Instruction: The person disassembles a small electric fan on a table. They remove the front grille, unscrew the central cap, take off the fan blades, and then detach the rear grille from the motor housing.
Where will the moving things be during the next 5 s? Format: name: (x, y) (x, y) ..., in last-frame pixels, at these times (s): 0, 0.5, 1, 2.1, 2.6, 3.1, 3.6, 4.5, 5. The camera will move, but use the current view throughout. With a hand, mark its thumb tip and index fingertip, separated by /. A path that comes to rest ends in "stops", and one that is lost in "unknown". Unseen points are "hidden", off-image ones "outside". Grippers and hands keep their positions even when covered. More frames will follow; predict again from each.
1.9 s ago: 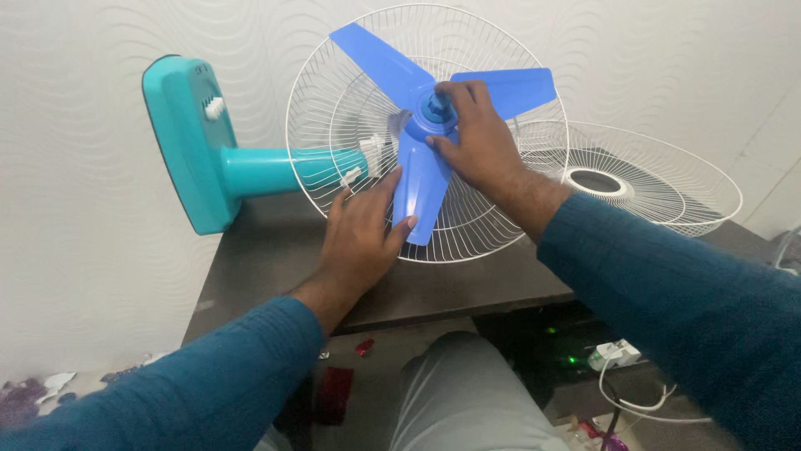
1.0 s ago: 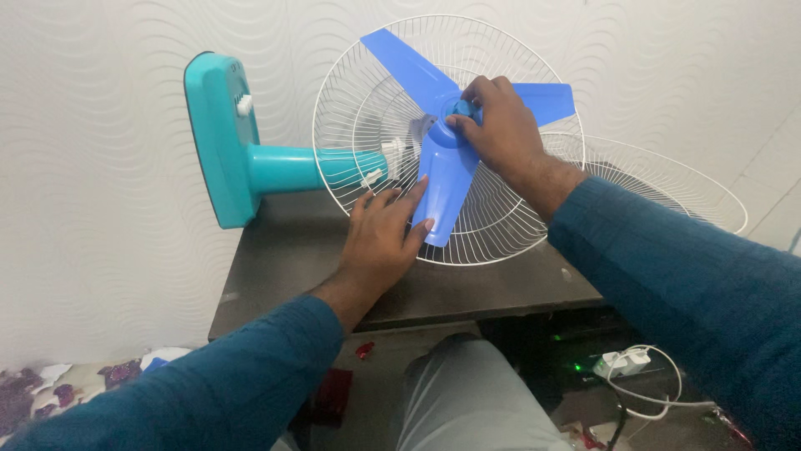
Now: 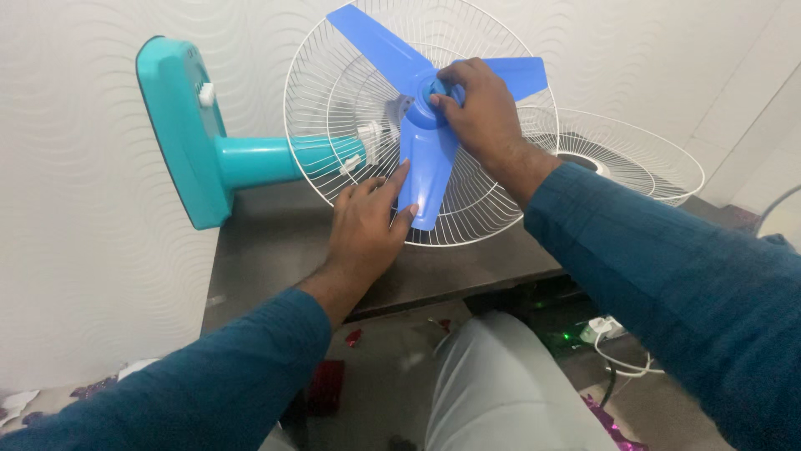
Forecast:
right hand: (433, 99)/(442, 79) (429, 101)/(439, 82) (417, 98)/(449, 83) (422, 95)/(442, 84) (423, 94)/(443, 83) (423, 91)/(446, 82) (424, 97)/(455, 87) stops

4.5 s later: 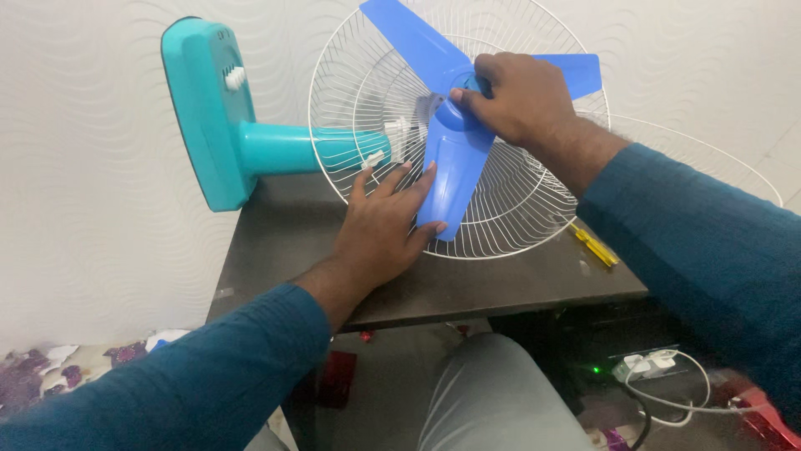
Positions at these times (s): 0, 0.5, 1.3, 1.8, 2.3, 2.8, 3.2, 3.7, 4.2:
left hand: (442, 226)/(430, 167) (443, 224)/(431, 167) (449, 233)/(433, 168) (451, 241)/(432, 170) stops
right hand: (456, 95)/(492, 95) (457, 91)/(490, 90) (456, 99)/(493, 86) (452, 89)/(491, 92) (449, 77)/(485, 98) (461, 100)/(484, 72) (454, 93)/(485, 81) (453, 96)/(496, 92) (465, 104)/(474, 72)

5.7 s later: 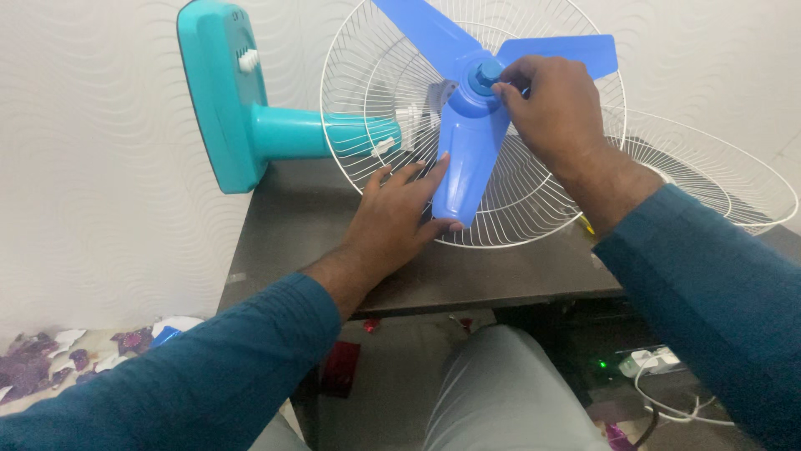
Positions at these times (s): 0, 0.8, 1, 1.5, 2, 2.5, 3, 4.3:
right hand: (498, 87)/(504, 78) (487, 94)/(502, 68) (490, 96)/(503, 85) (485, 89)/(495, 61) (484, 90)/(484, 68) (496, 91)/(505, 77) (487, 86)/(483, 56) (492, 85)/(500, 69)

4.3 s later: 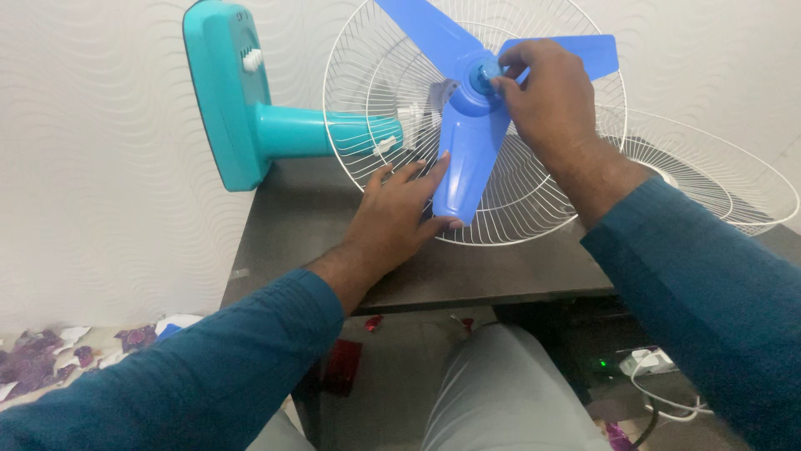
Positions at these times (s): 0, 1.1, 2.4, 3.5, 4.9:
small blue fan cap: (488, 73) (492, 71) (553, 97) (694, 245) (681, 241)
left hand: (458, 227)/(443, 159) (460, 228)/(445, 158) (459, 226)/(445, 157) (458, 224)/(443, 153) (453, 209)/(432, 148)
right hand: (496, 83)/(505, 67) (490, 86)/(493, 53) (550, 99)/(568, 89) (697, 246)/(714, 241) (526, 130)/(533, 121)

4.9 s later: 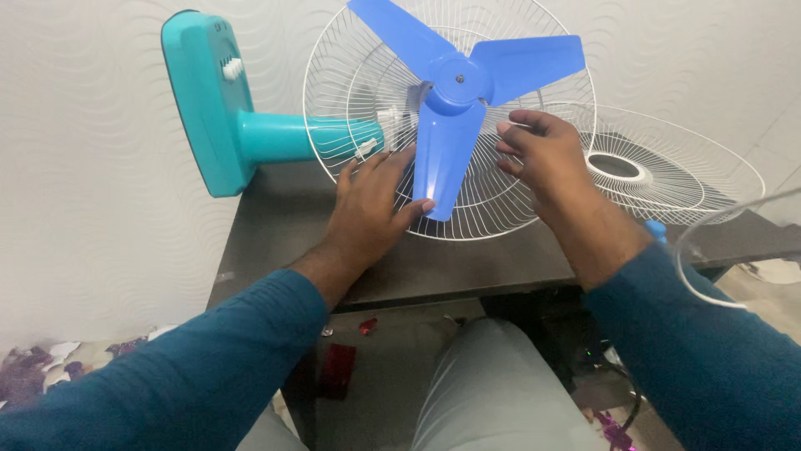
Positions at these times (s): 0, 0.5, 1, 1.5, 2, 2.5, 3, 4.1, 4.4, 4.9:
blue three-blade fan propeller: (459, 80) (462, 77) (463, 72) (467, 61) (463, 45) (439, 109) (430, 114) (392, 88) (389, 72) (592, 36)
left hand: (433, 206)/(409, 147) (432, 200)/(412, 150) (431, 200)/(413, 151) (429, 201)/(411, 154) (424, 204)/(410, 158) (410, 175)/(391, 152) (420, 182)/(396, 133) (407, 171)/(351, 104) (408, 171)/(355, 105) (396, 169)/(348, 112)
right hand: (500, 126)/(508, 118) (475, 100)/(468, 97) (478, 97)/(472, 90) (485, 87)/(473, 84) (486, 80)/(478, 70) (465, 133)/(466, 99) (449, 183)/(451, 127) (439, 172)/(403, 165) (467, 139)/(428, 152) (663, 17)/(573, 29)

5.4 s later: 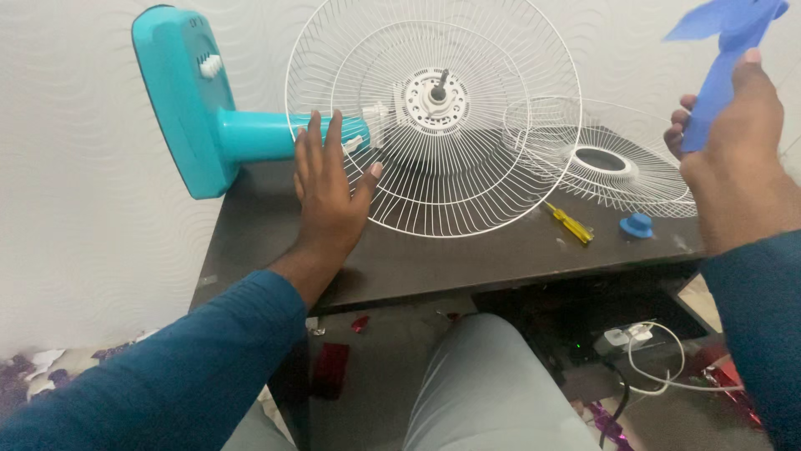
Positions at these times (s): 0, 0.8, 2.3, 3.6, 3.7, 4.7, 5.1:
blue three-blade fan propeller: (743, 19) (628, 134) (609, 155) (617, 154) stops
left hand: (379, 171)/(336, 116) (379, 172)/(345, 124) (373, 177)/(323, 113) (337, 173)/(289, 128) (334, 175)/(296, 132) (387, 206)/(396, 175) (391, 205)/(398, 185)
right hand: (763, 69)/(730, 74) (637, 163)/(661, 157) (607, 169)/(624, 150) (492, 177)/(505, 133) (469, 196)/(476, 154) (465, 211)/(464, 185) (561, 205)/(575, 174)

